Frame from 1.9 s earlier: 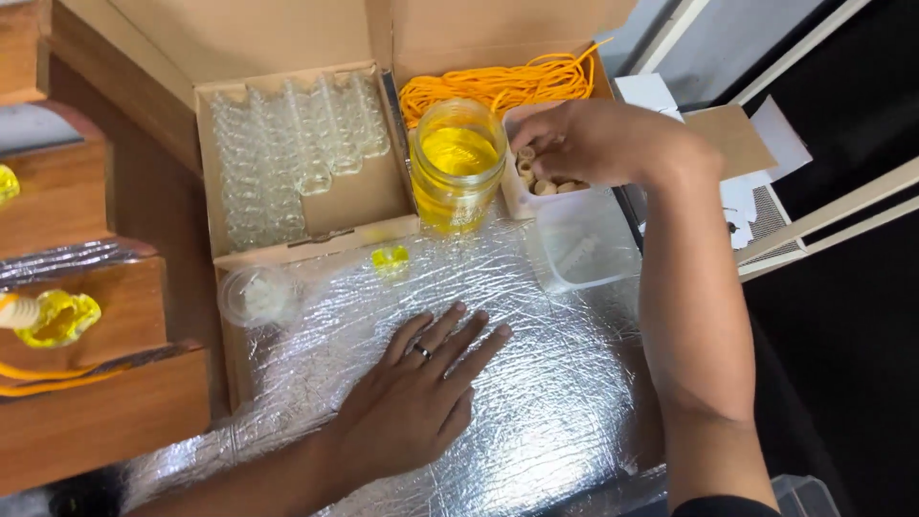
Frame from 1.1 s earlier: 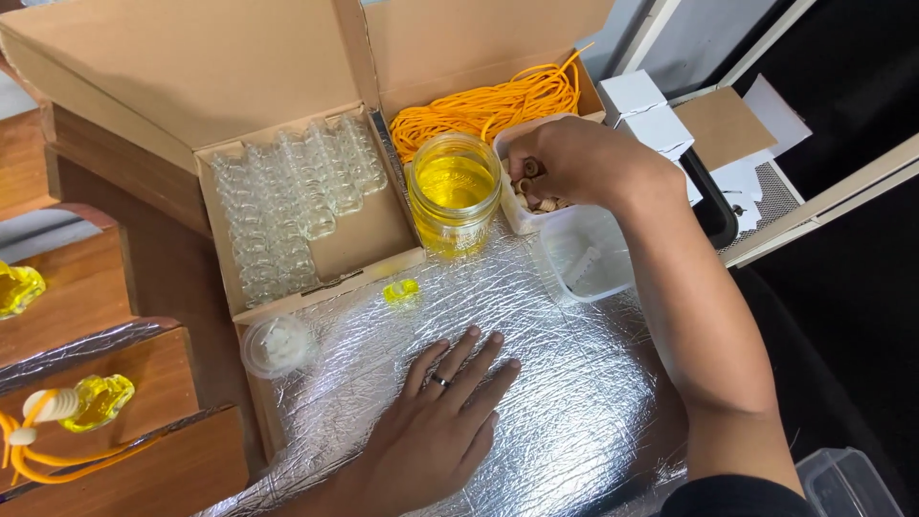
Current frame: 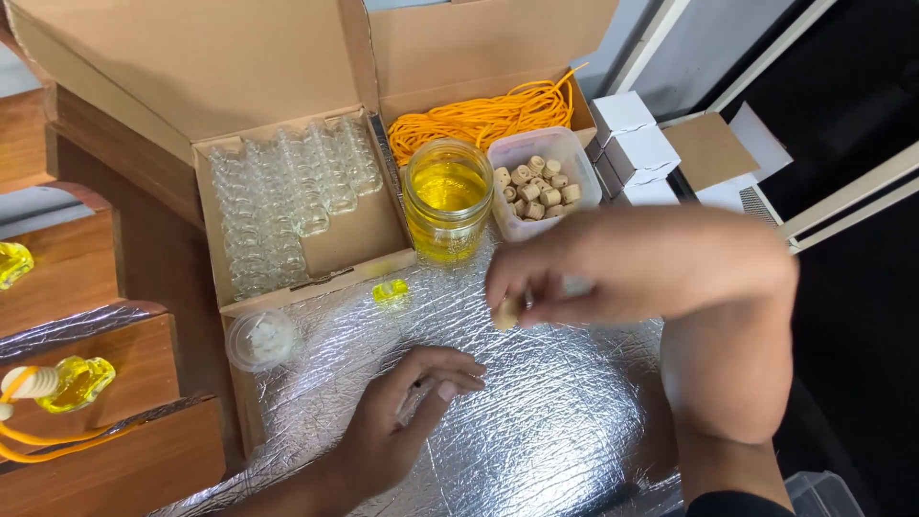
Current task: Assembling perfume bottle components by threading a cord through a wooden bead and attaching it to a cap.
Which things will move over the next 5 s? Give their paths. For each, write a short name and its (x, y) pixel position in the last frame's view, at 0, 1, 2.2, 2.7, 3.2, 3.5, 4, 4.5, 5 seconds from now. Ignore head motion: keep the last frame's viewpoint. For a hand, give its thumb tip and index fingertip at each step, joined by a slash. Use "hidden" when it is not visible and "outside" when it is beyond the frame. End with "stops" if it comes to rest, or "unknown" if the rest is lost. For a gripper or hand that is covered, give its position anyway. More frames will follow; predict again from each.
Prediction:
ribbed wooden cap: (505, 313) (446, 362) (396, 337) (405, 335) (410, 340) (417, 336) (420, 335) (428, 340) (431, 334)
orange cord: hidden hidden (431, 401) (456, 440) (482, 430) (491, 431) (488, 426) stops
left hand: (451, 387)/(472, 366) (450, 374)/(463, 349) (370, 332)/(411, 336) (395, 334)/(411, 331) (400, 339)/(416, 331) (414, 343)/(429, 324) (413, 339)/(422, 319) (434, 356)/(429, 332) (435, 352)/(430, 327)
right hand: (527, 329)/(510, 331) (553, 165)/(498, 168) (469, 369)/(462, 365) (451, 359)/(453, 358) (431, 360)/(444, 332) (437, 346)/(441, 335) (449, 339)/(448, 337) (449, 339)/(450, 346) (445, 333)/(443, 331)

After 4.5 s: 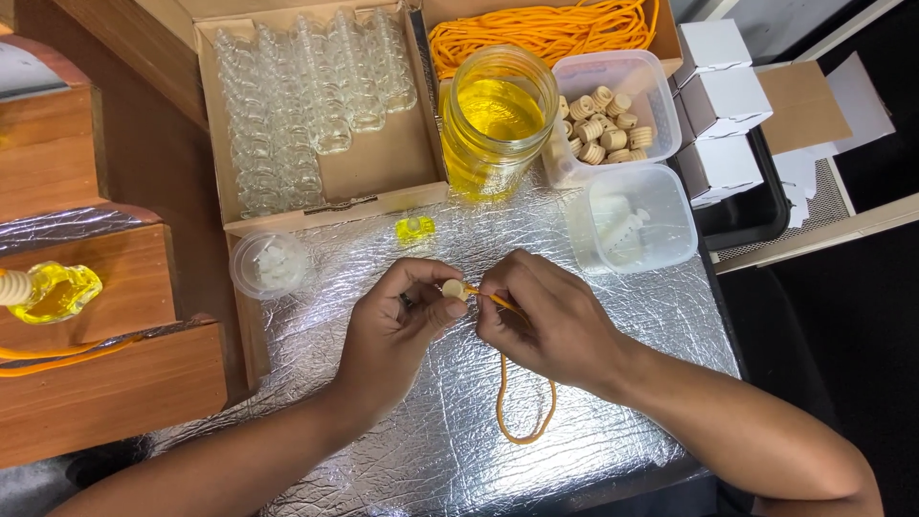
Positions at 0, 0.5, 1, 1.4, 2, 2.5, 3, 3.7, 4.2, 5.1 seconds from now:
ribbed wooden cap: (454, 290) (459, 284) (460, 290) (458, 290) (460, 293) (446, 273) (445, 279) (456, 291) (453, 289) (452, 279)
orange cord: (517, 395) (514, 387) (511, 378) (511, 379) (511, 377) (507, 365) stops
left hand: (460, 308)/(456, 281) (463, 305)/(459, 276) (466, 306)/(459, 280) (460, 303)/(457, 278) (463, 306)/(458, 284) (434, 287)/(445, 257) (431, 286)/(452, 263) (465, 311)/(458, 276) (463, 306)/(450, 272) (432, 287)/(439, 286)
right hand: (480, 293)/(481, 301) (476, 285)/(473, 283) (469, 284)/(457, 274) (476, 288)/(464, 269) (473, 291)/(459, 270) (472, 278)/(463, 263) (470, 279)/(459, 275) (464, 285)/(450, 279) (465, 287)/(448, 271) (470, 288)/(462, 260)

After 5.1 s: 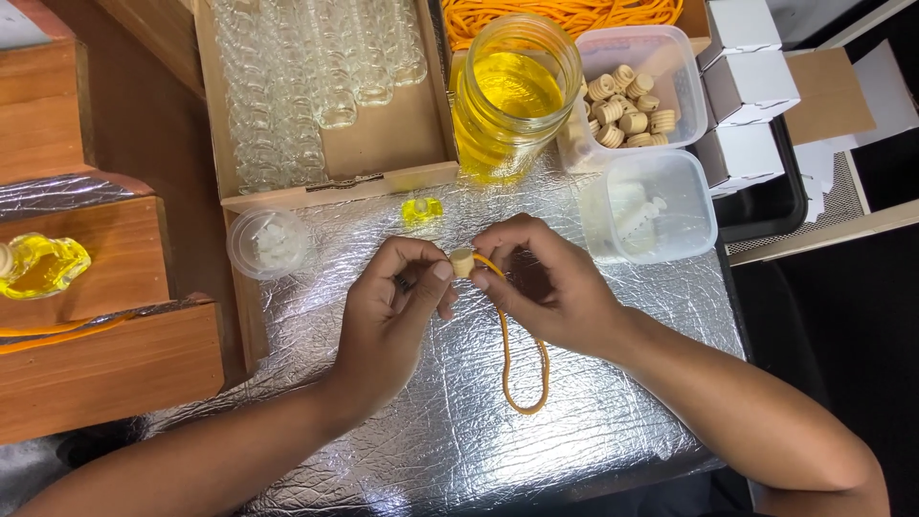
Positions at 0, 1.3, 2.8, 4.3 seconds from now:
ribbed wooden cap: (462, 263) (480, 268) (482, 257) (481, 267)
orange cord: (517, 359) (457, 271) (465, 267) (468, 307)
left hand: (441, 271)/(448, 271) (421, 275)/(435, 274) (453, 298)/(462, 253) (460, 285)/(464, 270)

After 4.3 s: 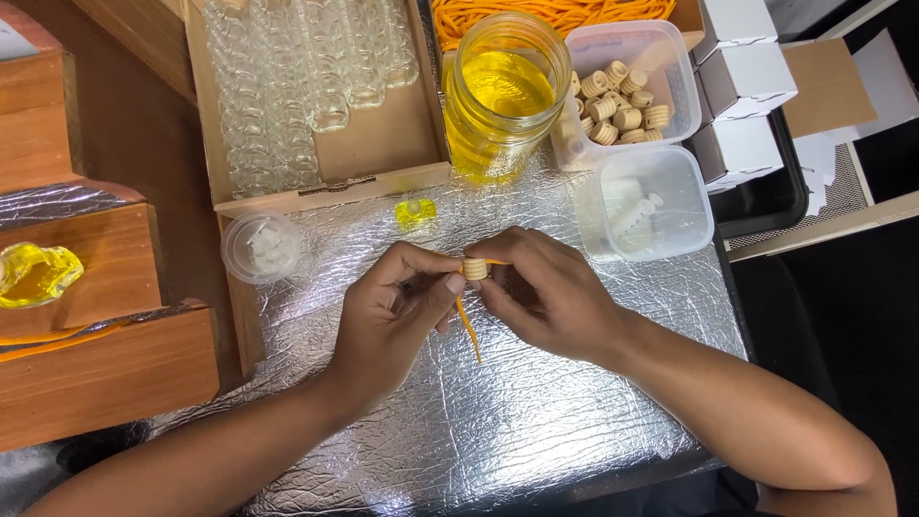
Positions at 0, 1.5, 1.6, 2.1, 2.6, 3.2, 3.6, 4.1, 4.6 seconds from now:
ribbed wooden cap: (475, 269) (482, 257) (483, 256) (486, 254) (493, 244) (496, 239) (476, 263) (477, 257) (483, 252)
orange cord: (462, 309) (462, 285) (462, 285) (461, 290) (472, 286) (501, 303) (463, 334) (460, 334) (459, 342)
left hand: (454, 287)/(459, 272) (456, 304)/(464, 249) (456, 300)/(465, 247) (453, 313)/(467, 248) (477, 326)/(479, 239) (454, 308)/(493, 276) (449, 288)/(458, 261) (445, 285)/(460, 250) (445, 286)/(464, 246)
right hand: (481, 276)/(468, 256) (489, 268)/(479, 243) (489, 266)/(478, 241) (493, 264)/(482, 238) (497, 263)/(491, 230) (497, 249)/(491, 221) (480, 268)/(466, 246) (484, 263)/(469, 241) (489, 260)/(478, 237)

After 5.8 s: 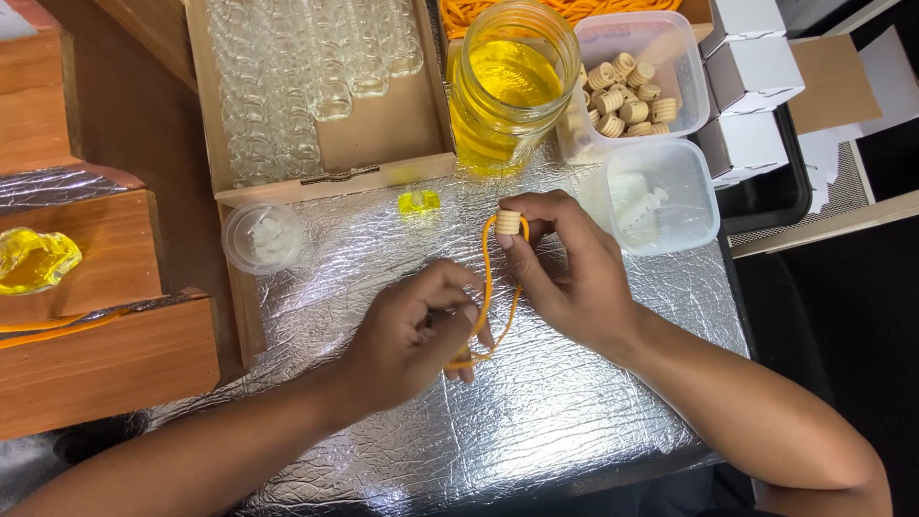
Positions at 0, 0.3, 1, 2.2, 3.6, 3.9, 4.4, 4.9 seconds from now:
ribbed wooden cap: (507, 223) (506, 224) (484, 257) (487, 248) (487, 258) (487, 253) stops
orange cord: (485, 304) (496, 337) (497, 350) (508, 334) stops
left hand: (468, 316)/(493, 287) (467, 395)/(494, 421) (454, 278)/(456, 246) (451, 282)/(468, 242) (451, 277)/(474, 247) (455, 278)/(469, 246) (453, 282)/(467, 241) (443, 272)/(466, 249)
right hand: (512, 235)/(510, 206) (504, 243)/(508, 211) (486, 263)/(475, 237) (497, 256)/(486, 227) (493, 263)/(480, 236) (493, 260)/(481, 237) (492, 260)/(484, 234) (489, 258)/(483, 227)

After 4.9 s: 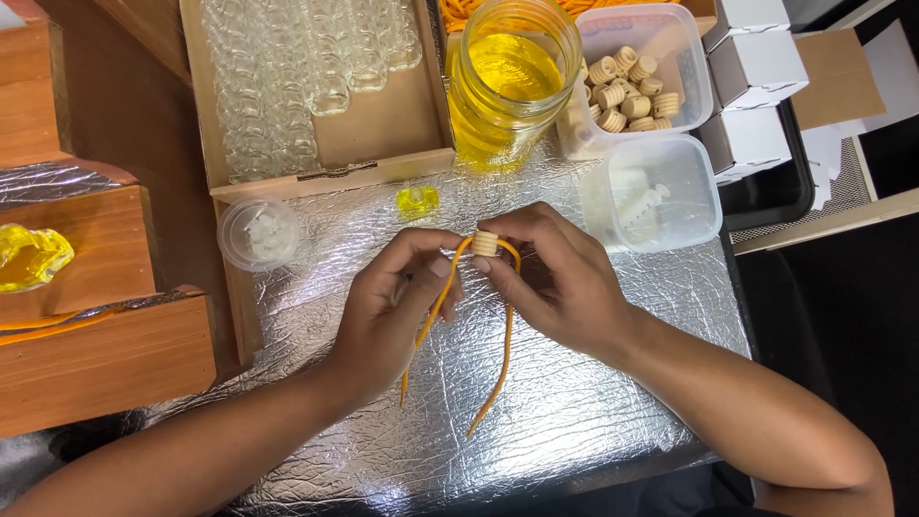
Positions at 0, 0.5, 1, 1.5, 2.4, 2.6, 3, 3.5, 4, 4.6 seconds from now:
ribbed wooden cap: (485, 244) (467, 266) (465, 273) (476, 274) (493, 225) (493, 225) (495, 209) (487, 240) (474, 260) (479, 256)
orange cord: (508, 327) (503, 330) (498, 338) (478, 337) (499, 332) (498, 341) (501, 343) (499, 336) (496, 346) (498, 346)
left hand: (442, 269)/(465, 246) (446, 275)/(474, 216) (450, 268)/(477, 223) (451, 271)/(487, 247) (504, 386)/(517, 415) (503, 418)/(509, 440) (505, 422)/(528, 437) (438, 270)/(454, 234) (449, 276)/(461, 254) (452, 283)/(468, 252)
right hand: (489, 255)/(483, 223) (474, 271)/(460, 245) (468, 283)/(455, 254) (479, 282)/(468, 261) (499, 210)/(494, 220) (498, 212)/(495, 221) (504, 200)/(495, 210) (492, 227)/(483, 236) (481, 256)/(475, 257) (484, 254)/(476, 250)

